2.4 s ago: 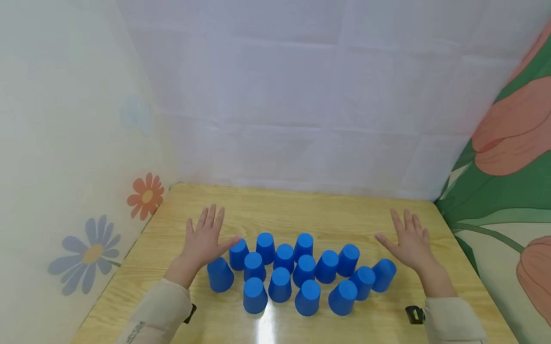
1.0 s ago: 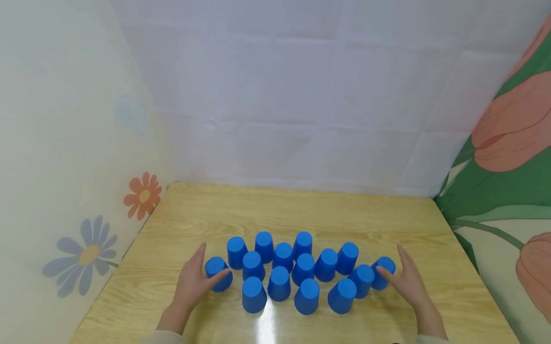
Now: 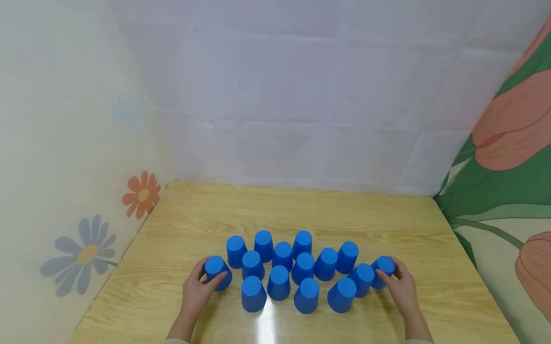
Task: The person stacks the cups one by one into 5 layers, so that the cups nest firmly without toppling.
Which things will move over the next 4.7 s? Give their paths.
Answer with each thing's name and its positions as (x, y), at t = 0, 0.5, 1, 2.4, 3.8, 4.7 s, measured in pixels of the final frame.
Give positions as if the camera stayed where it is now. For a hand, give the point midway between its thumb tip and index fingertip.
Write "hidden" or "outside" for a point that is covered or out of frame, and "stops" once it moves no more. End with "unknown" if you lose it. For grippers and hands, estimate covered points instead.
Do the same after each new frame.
blue plastic cup: (382, 271) (382, 271) (382, 271) (371, 213) (326, 203) (317, 210)
right hand: (365, 258) (365, 259) (365, 260) (357, 206) (309, 193) (300, 201)

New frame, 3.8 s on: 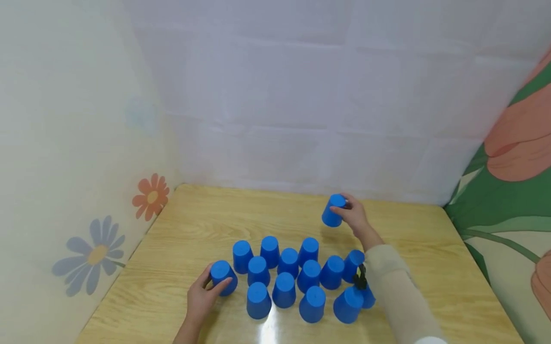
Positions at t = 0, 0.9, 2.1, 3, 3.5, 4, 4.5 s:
blue plastic cup: (334, 210) (324, 217) (318, 222) stops
blue plastic cup: (224, 277) (224, 277) (223, 277) (223, 278) (223, 279) (219, 279) (206, 267)
left hand: (208, 266) (207, 265) (207, 266) (206, 266) (208, 267) (202, 266) (189, 253)
right hand: (317, 200) (306, 207) (300, 213) (301, 202) (306, 194) (315, 196) (330, 212)

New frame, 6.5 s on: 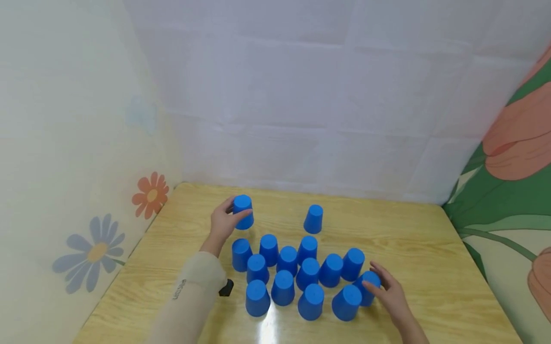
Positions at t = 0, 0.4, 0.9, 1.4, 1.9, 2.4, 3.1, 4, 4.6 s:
blue plastic cup: (244, 211) (258, 204) (270, 203) (283, 206) (288, 209) (291, 211) (292, 213) stops
left hand: (229, 201) (243, 194) (254, 193) (268, 195) (272, 200) (274, 203) stops

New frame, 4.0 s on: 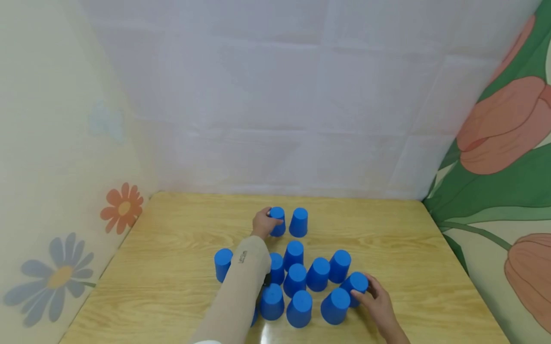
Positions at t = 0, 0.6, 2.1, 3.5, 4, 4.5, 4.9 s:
blue plastic cup: (355, 288) (356, 287) (356, 289) (357, 283) (358, 272) (355, 244) (345, 232)
left hand: (259, 213) (261, 210) (226, 192) (230, 276) (226, 284) (228, 288) (229, 294)
right hand: (336, 276) (336, 276) (335, 277) (337, 272) (340, 260) (340, 234) (329, 223)

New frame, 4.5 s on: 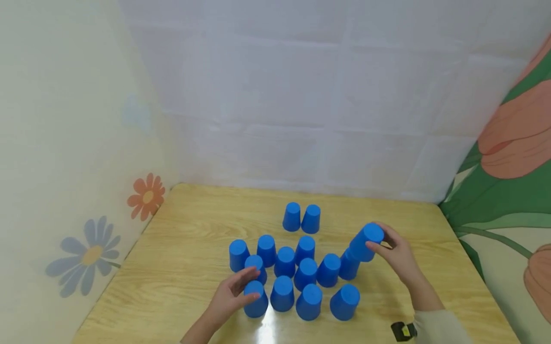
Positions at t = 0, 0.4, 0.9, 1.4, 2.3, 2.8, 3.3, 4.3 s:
blue plastic cup: (367, 242) (356, 229) (349, 226) (345, 224) (337, 223) (334, 223) (332, 221) (331, 221)
left hand: (241, 276) (242, 281) (244, 286) (244, 288) stops
right hand: (352, 231) (341, 220) (330, 216) (326, 215) (321, 213) (319, 214) (316, 214) (317, 207)

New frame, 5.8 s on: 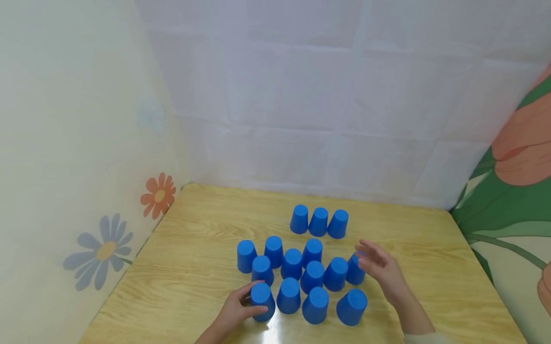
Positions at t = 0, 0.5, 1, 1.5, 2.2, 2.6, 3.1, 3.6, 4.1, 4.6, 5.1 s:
blue plastic cup: (263, 301) (261, 302) (270, 289) (273, 273) (274, 237) (274, 218) (272, 208) (277, 207) (277, 211) (276, 213) (277, 216)
left hand: (249, 289) (248, 287) (256, 275) (261, 263) (262, 226) (262, 208) (259, 199) (264, 197) (262, 201) (262, 205) (262, 208)
right hand: (340, 247) (338, 270) (332, 282) (332, 291) (331, 294) stops

